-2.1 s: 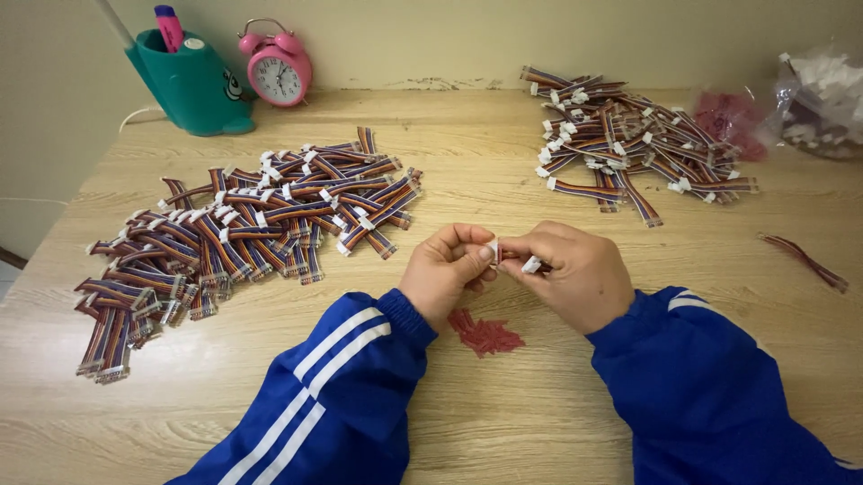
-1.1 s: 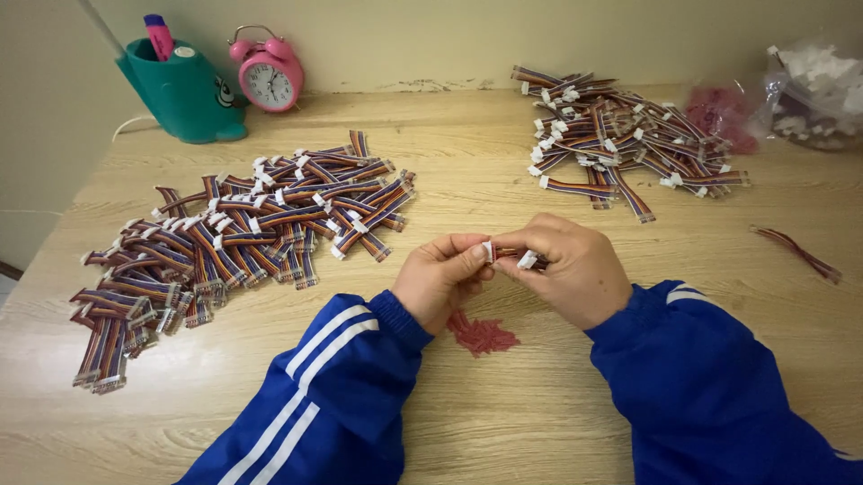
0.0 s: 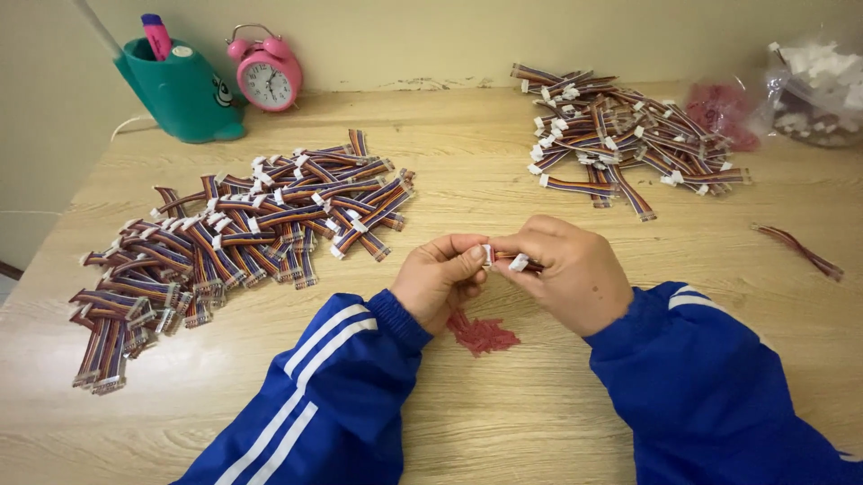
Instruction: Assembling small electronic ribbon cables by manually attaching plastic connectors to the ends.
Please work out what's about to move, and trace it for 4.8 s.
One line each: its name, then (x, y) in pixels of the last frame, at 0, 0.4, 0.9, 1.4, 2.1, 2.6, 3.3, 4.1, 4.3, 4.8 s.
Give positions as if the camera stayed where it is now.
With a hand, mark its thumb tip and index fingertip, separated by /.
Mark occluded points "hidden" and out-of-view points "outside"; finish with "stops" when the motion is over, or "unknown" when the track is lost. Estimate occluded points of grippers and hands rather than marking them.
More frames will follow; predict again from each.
ribbon cable with white connector: (507, 255) (506, 241) (500, 247) (508, 256) (507, 248) (508, 244) (509, 244) (508, 249) (470, 217) (382, 185)
ribbon cable with wide white plug: (529, 265) (528, 252) (513, 255) (517, 260) (515, 252) (512, 261) (510, 259) (511, 254) (560, 212) (603, 198)
left hand: (485, 250)/(487, 243) (476, 237)/(478, 229) (479, 243)/(483, 233) (487, 252)/(491, 245) (488, 242)/(492, 233) (482, 242)/(484, 235) (477, 241)/(481, 234) (484, 244)/(486, 233) (432, 217)/(433, 204) (360, 190)/(344, 173)
right hand: (498, 263)/(490, 247) (495, 272)/(500, 228) (518, 253)/(517, 257) (508, 254)/(515, 265) (507, 248)/(515, 255) (507, 254)/(513, 265) (507, 255)/(508, 262) (511, 247)/(508, 257) (541, 226)/(552, 195) (591, 204)/(595, 188)

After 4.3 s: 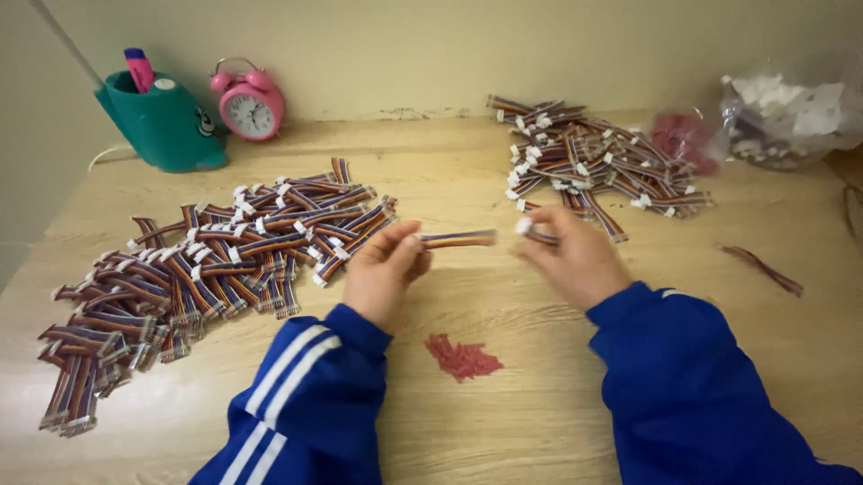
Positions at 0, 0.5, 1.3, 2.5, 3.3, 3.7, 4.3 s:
ribbon cable with white connector: (453, 240) (367, 210) (365, 221) hidden hidden hidden hidden
ribbon cable with wide white plug: (538, 234) (579, 220) (565, 213) (510, 315) (499, 334) (510, 293) (517, 277)
ribbon cable with white connector: (553, 211) (553, 211) (540, 207) (466, 253) (471, 261) stops
small red plastic clip: hidden hidden hidden hidden hidden (483, 307) (479, 281)
left hand: (416, 241)/(416, 228) (345, 216)/(329, 200) (432, 257)/(429, 221) (433, 247)/(436, 246) (441, 252)/(441, 250) stops
right hand: (521, 248)/(530, 218) (568, 225)/(571, 210) (557, 222)/(575, 230) (489, 340)/(479, 319) (492, 351)/(492, 335) (492, 309)/(488, 302) (490, 283)/(486, 282)

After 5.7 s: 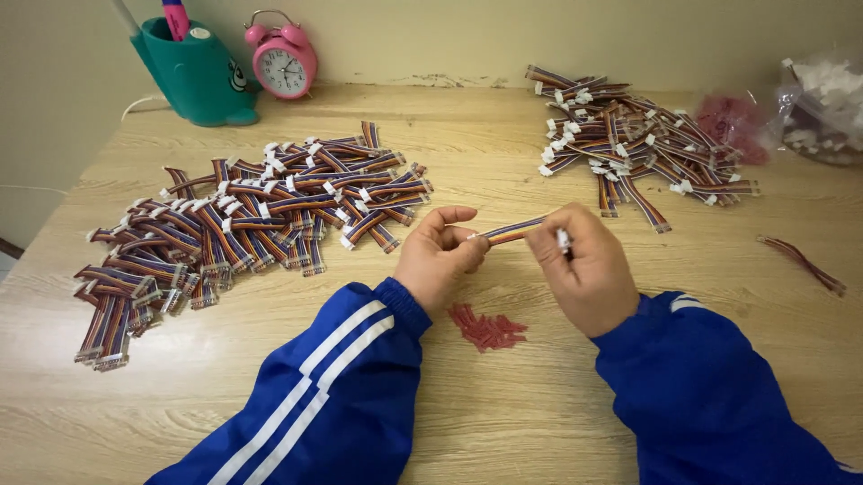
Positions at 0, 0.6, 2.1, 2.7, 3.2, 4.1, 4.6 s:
ribbon cable with wide white plug: (565, 245) (539, 269) (544, 263) (548, 261) (542, 238) (521, 204) (518, 211)
ribbon cable with white connector: (514, 230) (524, 241) (518, 257) (519, 253) (506, 234) (510, 204) (509, 212)
left hand: (484, 244)/(472, 216) (496, 256)/(483, 223) (491, 251)/(485, 228) (493, 252)/(488, 232) (471, 233)/(474, 221) (481, 207)/(486, 195) (485, 209)/(490, 198)
right hand: (533, 232)/(538, 239) (501, 263)/(497, 245) (506, 263)/(507, 247) (504, 263)/(502, 246) (546, 239)/(520, 217) (510, 201)/(519, 205) (507, 208)/(513, 210)

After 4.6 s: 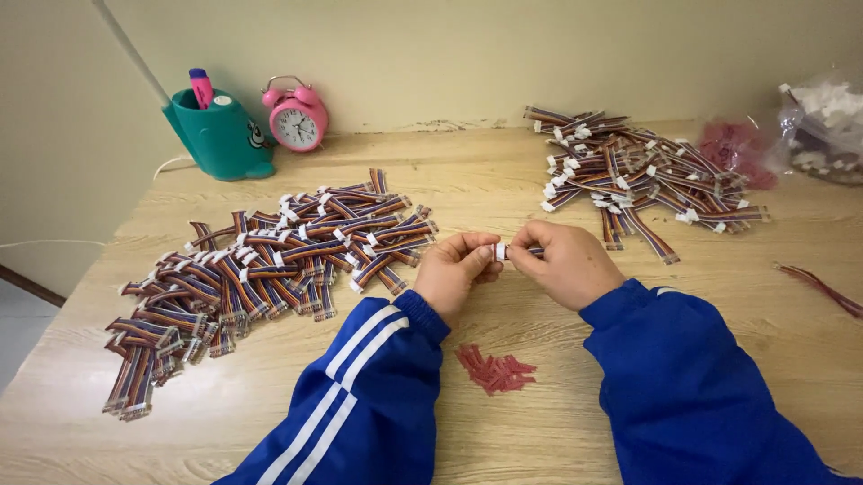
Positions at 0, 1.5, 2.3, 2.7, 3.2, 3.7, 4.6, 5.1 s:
ribbon cable with wide white plug: (519, 252) (514, 256) (519, 249) (519, 256) (522, 239) (674, 214) (661, 216) (566, 239)
ribbon cable with white connector: (512, 252) (508, 242) (511, 243) (513, 254) (489, 240) (424, 203) hidden hidden
ribbon cable with white connector: (651, 236) (651, 236) (651, 236) (651, 236) (651, 236) (651, 236) (633, 219) (525, 238)
left hand: (490, 250)/(494, 238) (484, 245)/(488, 234) (483, 244)/(488, 233) (493, 252)/(498, 241) (471, 240)/(475, 227) (387, 201)/(392, 189) (392, 190)/(385, 167) (488, 232)/(489, 228)
right hand: (508, 251)/(515, 251) (507, 255)/(513, 257) (513, 252)/(518, 256) (513, 253)/(519, 255) (515, 248)/(515, 241) (646, 226)/(671, 216) (631, 234)/(649, 239) (550, 242)/(560, 238)

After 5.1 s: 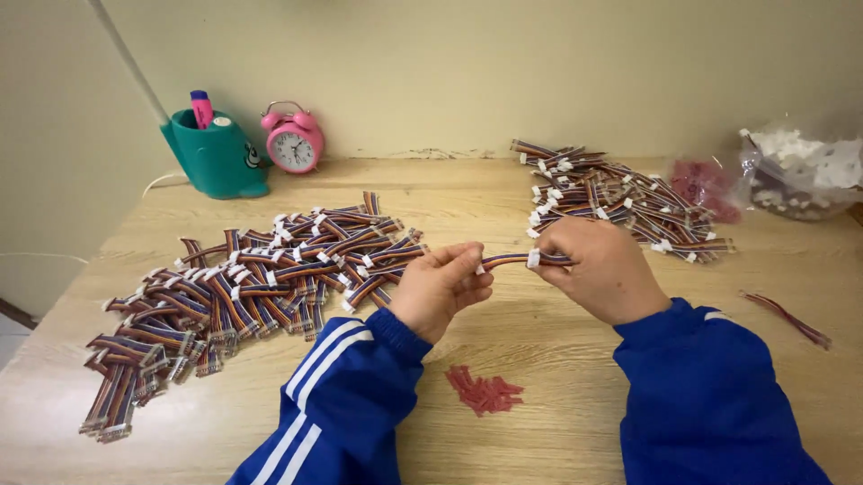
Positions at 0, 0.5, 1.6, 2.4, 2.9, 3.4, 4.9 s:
ribbon cable with wide white plug: (550, 260) (559, 245) (552, 273) (524, 373) (521, 360) (523, 357) (507, 293)
ribbon cable with white connector: (512, 259) (507, 261) (496, 277) (499, 270) (500, 273) (501, 275) (501, 288)
left hand: (478, 252)/(479, 249) (470, 254)/(472, 242) (461, 265)/(468, 263) (463, 268)/(466, 262) (464, 269)/(467, 264) (465, 270)/(468, 265) (487, 283)/(482, 269)
right hand: (536, 263)/(545, 259) (526, 258)/(537, 259) (520, 289)/(561, 295) (514, 392)/(526, 383) (514, 374)/(522, 368) (511, 379)/(509, 369) (498, 295)/(498, 287)

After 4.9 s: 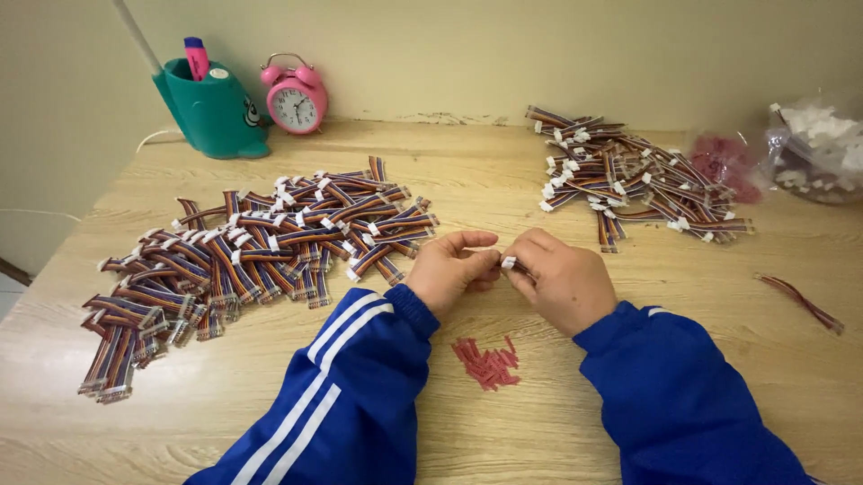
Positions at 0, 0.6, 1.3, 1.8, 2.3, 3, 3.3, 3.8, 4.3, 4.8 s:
ribbon cable with wide white plug: (520, 268) (563, 242) (541, 266) (534, 270) hidden hidden hidden hidden (536, 269) (527, 265)
ribbon cable with white connector: (514, 263) (515, 255) (518, 254) (517, 256) (512, 261) (512, 259) (511, 259) (501, 257) (503, 249) (507, 250)
left hand: (499, 257)/(493, 242) (494, 253)/(484, 234) (501, 254)/(489, 239) (496, 251)/(501, 244) (492, 251)/(495, 243) (494, 246)/(497, 242) (493, 248)/(497, 243) (490, 250)/(493, 243) (477, 239)/(481, 234) (479, 242)/(483, 234)
right hand: (511, 270)/(511, 262) (535, 235)/(533, 218) (508, 259)/(504, 242) (509, 264)/(515, 248) (513, 263)/(519, 257) (505, 265)/(510, 252) (503, 263)/(507, 250) (503, 262)/(496, 248) (524, 282)/(506, 246) (517, 278)/(510, 265)

